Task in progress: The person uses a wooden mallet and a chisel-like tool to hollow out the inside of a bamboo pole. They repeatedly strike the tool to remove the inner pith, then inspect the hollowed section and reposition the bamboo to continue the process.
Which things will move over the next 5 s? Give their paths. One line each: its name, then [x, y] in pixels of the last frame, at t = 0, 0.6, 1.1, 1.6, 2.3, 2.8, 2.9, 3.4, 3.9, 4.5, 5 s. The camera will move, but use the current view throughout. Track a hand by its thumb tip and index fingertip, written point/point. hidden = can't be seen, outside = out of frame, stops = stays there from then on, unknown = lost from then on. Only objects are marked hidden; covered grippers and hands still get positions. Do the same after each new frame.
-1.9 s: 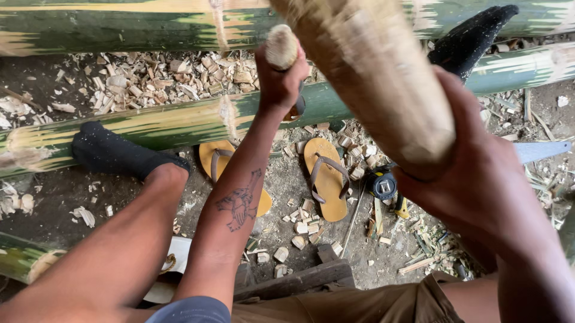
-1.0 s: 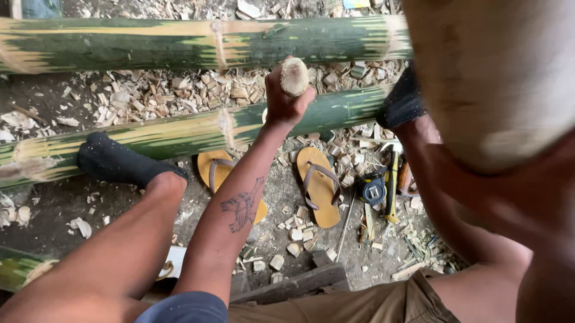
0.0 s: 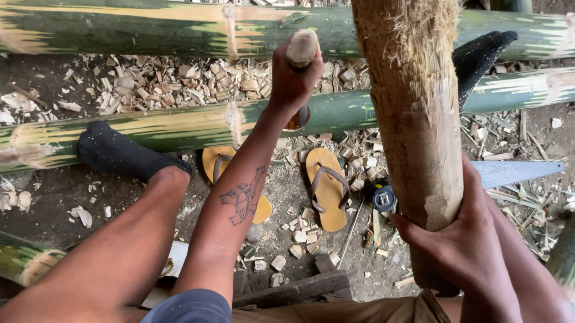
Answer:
thick wooden log mallet: [418, 112] [427, 113] [406, 112] [422, 85] [458, 61] [379, 75] [343, 82] [399, 113] [460, 104] [377, 103] [361, 90]
wooden-handled chisel: [299, 76] [302, 83] [302, 78] [313, 89] [318, 91] [314, 101] [302, 106] [304, 75] [317, 84] [313, 98] [311, 101]
left hand: [318, 60]/[316, 61] [324, 67]/[323, 65] [320, 69]/[320, 70] [334, 81]/[331, 78] [333, 87]/[329, 83] [338, 104]/[331, 96] [332, 103]/[326, 97] [326, 57]/[323, 43] [341, 86]/[342, 76] [344, 92]/[347, 83] [338, 100]/[338, 92]
right hand: [401, 218]/[455, 146] [407, 208]/[471, 126] [408, 218]/[466, 135] [415, 205]/[483, 102] [424, 174]/[469, 97] [381, 187]/[404, 135] [374, 203]/[406, 133] [385, 221]/[432, 159] [413, 212]/[486, 142] [394, 199]/[431, 120] [377, 191]/[406, 128]

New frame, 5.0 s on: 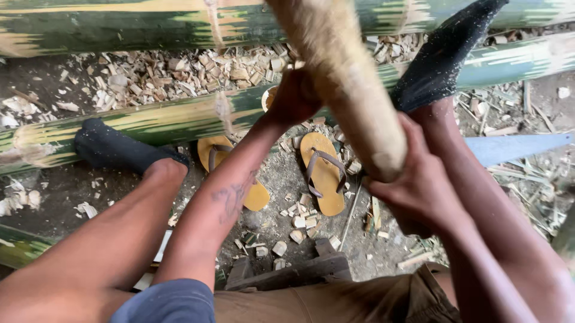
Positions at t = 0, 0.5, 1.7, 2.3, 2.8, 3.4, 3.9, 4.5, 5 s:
thick wooden log mallet: [346, 81] [405, 102] [357, 85] [353, 117] [405, 112] [384, 102] [352, 100] [326, 106] [356, 109]
wooden-handled chisel: [299, 96] [295, 74] [301, 88] [270, 94] [299, 89] [310, 93] [299, 98] [277, 109] [243, 71]
left hand: [326, 93]/[326, 85] [313, 63]/[306, 44] [326, 88]/[322, 82] [275, 76]/[278, 76] [323, 88]/[320, 84] [330, 98]/[330, 91] [334, 98]/[329, 97] [278, 80]/[279, 78] [244, 32]/[236, 31]
right hand: [370, 181]/[395, 115] [384, 204]/[437, 126] [391, 178]/[414, 97] [367, 217]/[399, 152] [383, 213]/[435, 144] [383, 204]/[422, 128] [382, 195]/[409, 117] [360, 211]/[381, 143] [364, 210]/[398, 141]

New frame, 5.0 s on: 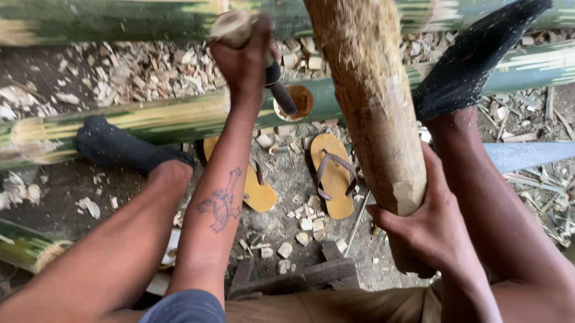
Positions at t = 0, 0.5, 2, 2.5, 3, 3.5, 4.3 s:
thick wooden log mallet: [376, 108] [364, 87] [307, 84] [397, 83] [270, 80] [269, 89] [361, 114]
wooden-handled chisel: [261, 65] [272, 73] [274, 100] [259, 83] [251, 100] [267, 106] [268, 88]
left hand: [264, 25]/[256, 23] [288, 51]/[272, 40] [300, 85]/[290, 82] [263, 60]/[262, 65] [268, 78]/[248, 70] [290, 88]/[279, 88] [280, 69]/[275, 70]
right hand: [379, 212]/[418, 142] [378, 184]/[419, 94] [345, 183]/[362, 100] [377, 188]/[435, 84] [342, 170]/[343, 70] [341, 174]/[339, 91] [350, 189]/[389, 149]

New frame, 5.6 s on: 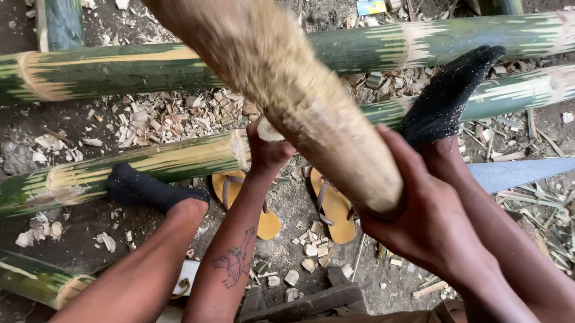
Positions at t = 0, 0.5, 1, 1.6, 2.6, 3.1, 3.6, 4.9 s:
thick wooden log mallet: [305, 108] [320, 137] [374, 120] [368, 123] [342, 120] [323, 124] [344, 132] [340, 122]
wooden-handled chisel: [274, 137] [267, 123] [274, 114] [282, 118] [291, 146] [298, 150] [259, 123] [284, 148]
left hand: [301, 132]/[284, 118] [269, 114]/[274, 111] [293, 98]/[282, 87] [305, 103]/[302, 103] [310, 138]/[306, 135] [325, 154]/[319, 133] [273, 98]/[273, 98] [306, 137]/[303, 130]
right hand: [359, 214]/[381, 128] [355, 239]/[379, 167] [362, 213]/[402, 153] [360, 221]/[401, 158] [373, 238]/[402, 157] [357, 233]/[390, 157] [359, 232]/[396, 165] [367, 234]/[411, 148]

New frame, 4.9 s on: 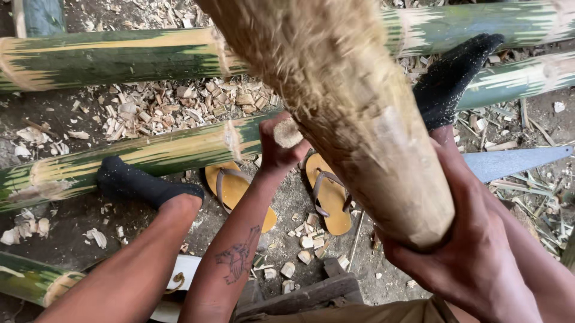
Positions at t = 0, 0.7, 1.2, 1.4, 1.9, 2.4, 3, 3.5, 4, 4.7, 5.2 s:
thick wooden log mallet: [350, 112] [311, 125] [440, 128] [306, 125] [309, 134] [348, 127] [353, 80] [308, 80] [281, 99] [314, 122] [321, 129]
wooden-handled chisel: [286, 139] [293, 153] [288, 142] [287, 150] [287, 158] [263, 113] [267, 105] [265, 119] [267, 131] [281, 137] [275, 116]
left hand: [309, 129]/[305, 122] [325, 150]/[317, 134] [308, 137]/[303, 122] [317, 154]/[311, 130] [319, 144]/[314, 131] [275, 96]/[279, 93] [286, 101]/[284, 99] [287, 117]/[285, 112] [290, 125]/[290, 104] [305, 138]/[301, 125] [294, 106]/[288, 92]
right hand: [376, 228]/[426, 139] [348, 225]/[374, 161] [394, 251]/[459, 176] [348, 228]/[375, 159] [341, 230]/[368, 171] [345, 218]/[383, 164] [335, 165]/[378, 107] [336, 186]/[364, 108] [335, 208]/[349, 136] [333, 224]/[365, 162] [326, 229]/[361, 176]

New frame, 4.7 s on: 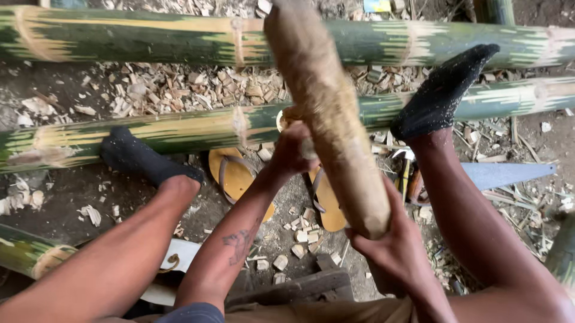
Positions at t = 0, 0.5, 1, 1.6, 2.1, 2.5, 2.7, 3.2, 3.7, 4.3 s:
thick wooden log mallet: [334, 130] [338, 138] [413, 109] [395, 132] [395, 122] [394, 133] [384, 128] [333, 137] [373, 153] [373, 153]
wooden-handled chisel: [299, 144] [294, 123] [297, 134] [293, 128] [265, 110] [281, 98] [269, 97] [295, 162] [340, 196] [423, 260]
left hand: [320, 146]/[317, 134] [312, 115]/[305, 100] [323, 140]/[317, 128] [306, 114]/[306, 118] [259, 97]/[244, 92] [284, 79]/[279, 81] [268, 79]/[261, 79] [312, 146]/[298, 135] [395, 200]/[381, 192] outside/[555, 314]
right hand: [351, 233]/[384, 171] [340, 239]/[377, 186] [350, 238]/[397, 194] [362, 230]/[417, 183] [363, 236]/[414, 175] [365, 245]/[413, 192] [358, 234]/[404, 182] [326, 203]/[353, 183] [415, 209]/[424, 197] [490, 265]/[515, 281]

